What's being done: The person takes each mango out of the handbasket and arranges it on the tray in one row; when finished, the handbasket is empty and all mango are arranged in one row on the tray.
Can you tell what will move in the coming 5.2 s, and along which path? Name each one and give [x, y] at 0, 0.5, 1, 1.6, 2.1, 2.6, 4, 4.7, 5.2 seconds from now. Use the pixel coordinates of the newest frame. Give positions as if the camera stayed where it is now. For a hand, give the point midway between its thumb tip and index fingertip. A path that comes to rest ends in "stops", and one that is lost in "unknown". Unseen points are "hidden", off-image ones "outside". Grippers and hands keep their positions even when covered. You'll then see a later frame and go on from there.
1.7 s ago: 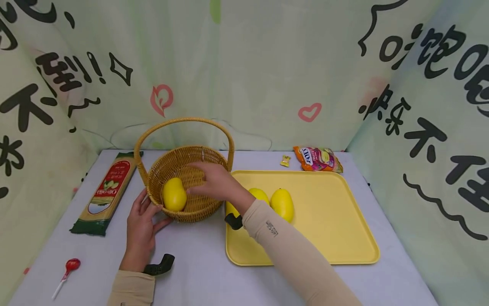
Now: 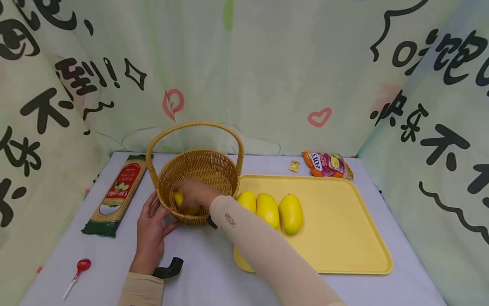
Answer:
yellow mango: [180, 198] [183, 199] [187, 201] [190, 198] [198, 194] [206, 195] [249, 205] [277, 210] [295, 210]
right hand: [184, 199] [187, 197] [189, 198] [191, 193] [201, 188] [209, 189] [255, 199] [282, 204] [300, 205]

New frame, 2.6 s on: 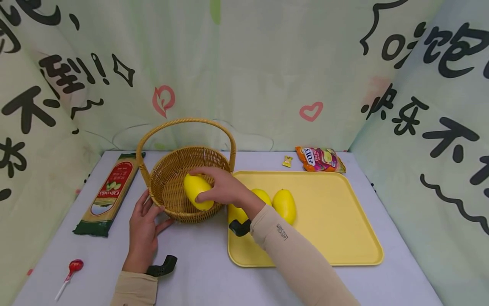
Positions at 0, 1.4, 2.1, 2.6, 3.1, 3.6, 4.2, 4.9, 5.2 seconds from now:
yellow mango: [199, 192] [242, 200] [270, 205] [287, 205] [296, 204] [305, 202] [314, 200] [317, 200] [313, 202]
right hand: [201, 186] [247, 195] [275, 199] [292, 199] [301, 197] [310, 195] [319, 192] [322, 191] [316, 195]

